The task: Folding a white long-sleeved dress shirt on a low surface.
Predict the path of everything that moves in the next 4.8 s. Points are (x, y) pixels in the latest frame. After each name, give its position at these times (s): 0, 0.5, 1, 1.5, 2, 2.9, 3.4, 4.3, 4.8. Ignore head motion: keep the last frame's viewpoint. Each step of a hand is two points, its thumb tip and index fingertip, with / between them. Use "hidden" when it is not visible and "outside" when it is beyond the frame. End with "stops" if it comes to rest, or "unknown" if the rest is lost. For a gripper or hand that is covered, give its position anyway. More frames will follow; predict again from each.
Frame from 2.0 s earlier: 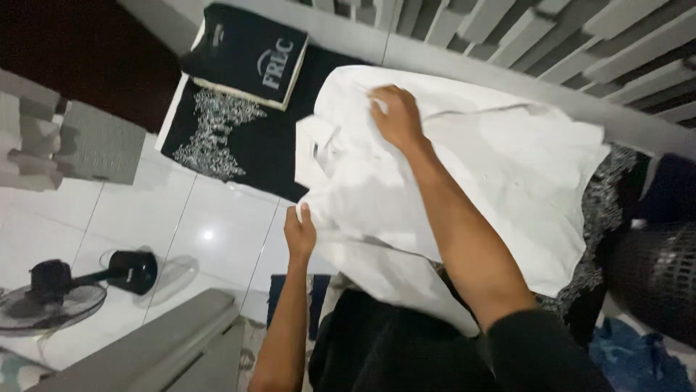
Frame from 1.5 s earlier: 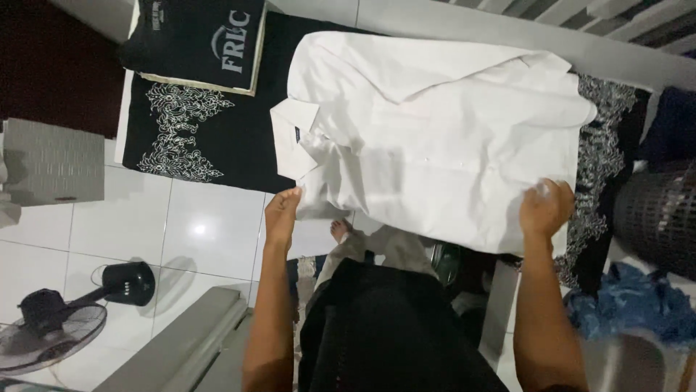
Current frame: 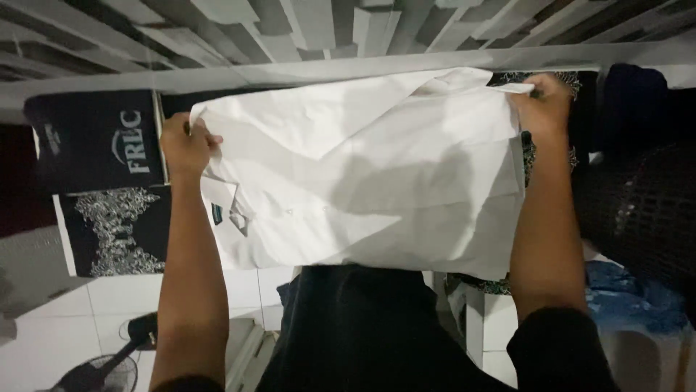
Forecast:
white long-sleeved dress shirt: (364, 176) (355, 173) (356, 182) (357, 181) (362, 173) (359, 176) (369, 183) (346, 172) (339, 177)
left hand: (204, 123)/(204, 124) (210, 126)/(206, 123) (205, 131)/(198, 126) (171, 114)/(176, 111) (216, 121)/(196, 101) (192, 152)/(181, 145) (187, 168)/(184, 159) (179, 212)/(180, 215) (191, 240)/(187, 246)
right hand: (509, 94)/(519, 88) (469, 77)/(478, 70) (497, 92)/(506, 63) (535, 96)/(536, 84) (531, 95)/(537, 92) (530, 136)/(531, 146) (539, 176)/(540, 181) (519, 203)/(520, 210) (500, 222)/(499, 236)

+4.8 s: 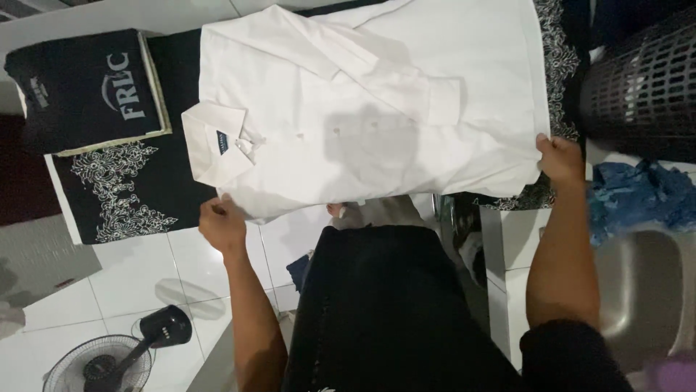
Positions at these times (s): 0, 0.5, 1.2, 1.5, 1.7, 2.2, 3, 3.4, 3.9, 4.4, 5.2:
left hand: (226, 195)/(222, 202) (237, 224)/(252, 233) (233, 221)/(239, 232) (279, 196)/(269, 193) (318, 184)/(290, 173) (320, 186)/(292, 172) (319, 186)/(292, 172) (315, 185)/(285, 171) (337, 177)/(309, 157) (356, 166)/(326, 146) (255, 200)/(237, 186)
right hand: (536, 138)/(534, 154) (526, 174)/(519, 170) (537, 183)/(546, 176) (534, 135)/(541, 130) (517, 128)/(532, 121) (530, 114)/(540, 107) (475, 128)/(492, 108) (529, 141)/(551, 117) (444, 166)/(447, 140) (404, 166)/(399, 141) (417, 151)/(433, 119)

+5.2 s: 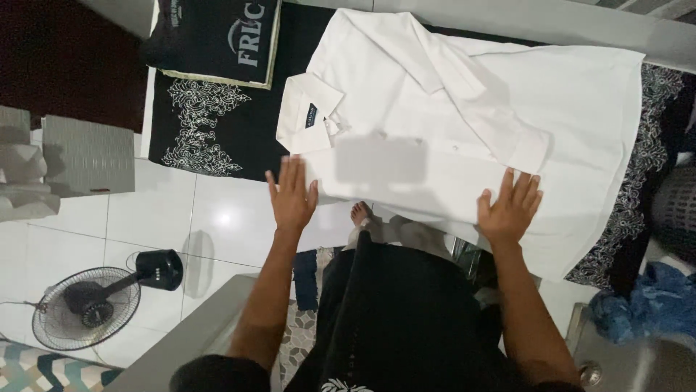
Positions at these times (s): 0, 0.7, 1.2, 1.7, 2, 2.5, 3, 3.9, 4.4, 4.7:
white long-sleeved dress shirt: (457, 136) (457, 119) (492, 93) (493, 95) (493, 95) (510, 93) (537, 78) (586, 56) stops
left hand: (315, 181)/(305, 162) (323, 142)/(298, 126) (444, 106)/(435, 75) (450, 96)/(440, 62) (441, 82)/(417, 63) (444, 75)/(416, 55) (445, 75)/(419, 56) (496, 65)/(503, 39) (501, 57)/(487, 33) (497, 60)/(492, 28)
right hand: (486, 192)/(513, 168) (535, 144)/(588, 137) (666, 38)/(652, 18) (638, 81)/(670, 59) (553, 85)/(571, 60) (657, 48)/(673, 44) (673, 36)/(695, 29) (665, 27)/(676, 23) (609, 49)/(663, 19) (548, 75)/(562, 44)

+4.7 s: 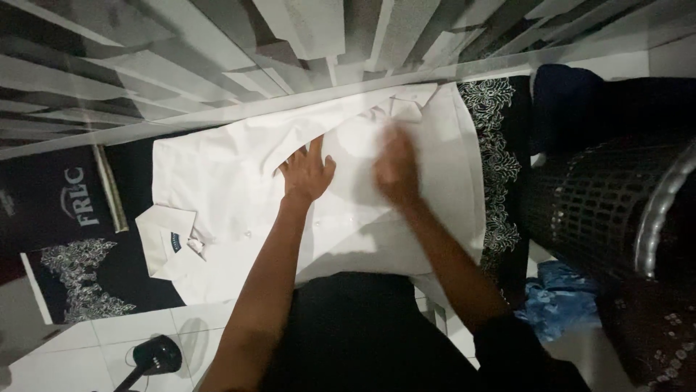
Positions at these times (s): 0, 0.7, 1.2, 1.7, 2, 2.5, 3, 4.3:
white long-sleeved dress shirt: (318, 194) (318, 194) (318, 194) (318, 194) (318, 194) (318, 194) (343, 243) (351, 294)
left hand: (331, 160)/(319, 133) (277, 169)/(256, 152) (275, 160)/(244, 142) (263, 177)/(232, 155) (284, 219)/(273, 203) (306, 282)/(291, 258) (234, 316)/(204, 318) (229, 345)/(242, 359)
right hand: (378, 161)/(376, 136) (395, 168)/(388, 150) (421, 179)/(419, 160) (420, 176)/(420, 154) (382, 198)/(385, 172) (413, 266)/(409, 243) (494, 284)/(528, 273) (513, 330)/(526, 331)

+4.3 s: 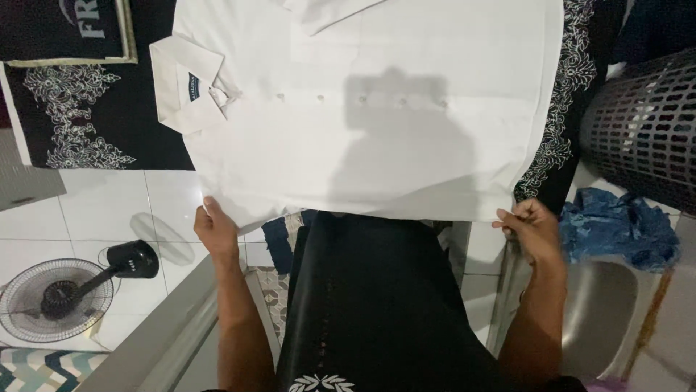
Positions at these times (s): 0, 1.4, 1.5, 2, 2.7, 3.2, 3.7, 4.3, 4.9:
white long-sleeved dress shirt: (364, 103) (358, 66) (364, 64) (364, 62) (357, 64) (356, 63) (362, 67) (365, 58) (359, 58)
left hand: (208, 199)/(221, 217) (179, 156)/(191, 142) (195, 143)/(192, 126) (228, 128)/(220, 130) (217, 97)/(213, 94) (230, 104)/(199, 81) (203, 82)/(194, 83) (204, 78)/(186, 70) (209, 73)/(182, 61)
right hand: (502, 212)/(515, 213) (513, 117)/(515, 114) (510, 115)/(515, 115) (516, 110)/(519, 102) (511, 99)/(513, 97) (515, 97)/(520, 96) (528, 85)/(528, 85) (530, 66)/(533, 65) (528, 78)/(538, 69)

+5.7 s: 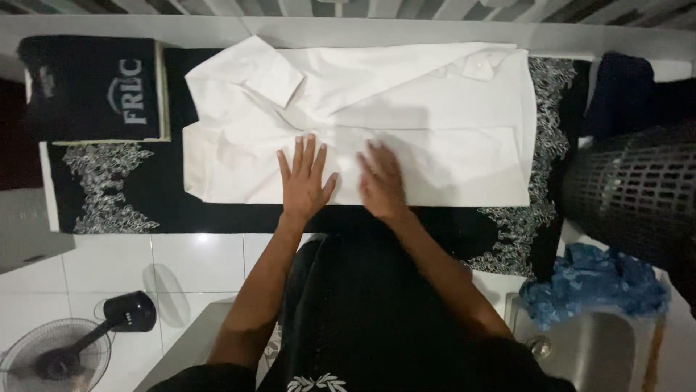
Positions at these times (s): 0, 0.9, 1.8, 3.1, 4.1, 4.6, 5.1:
left hand: (333, 174)/(322, 145) (332, 176)/(316, 142) (317, 180)/(307, 148) (203, 189)/(192, 191) (204, 188)/(199, 188) (207, 186)/(190, 190) (333, 186)/(319, 161)
right hand: (363, 177)/(359, 153) (422, 165)/(425, 140) (433, 157)/(449, 130) (444, 156)/(458, 131) (446, 155)/(461, 132) (445, 156)/(460, 132) (358, 176)/(362, 149)

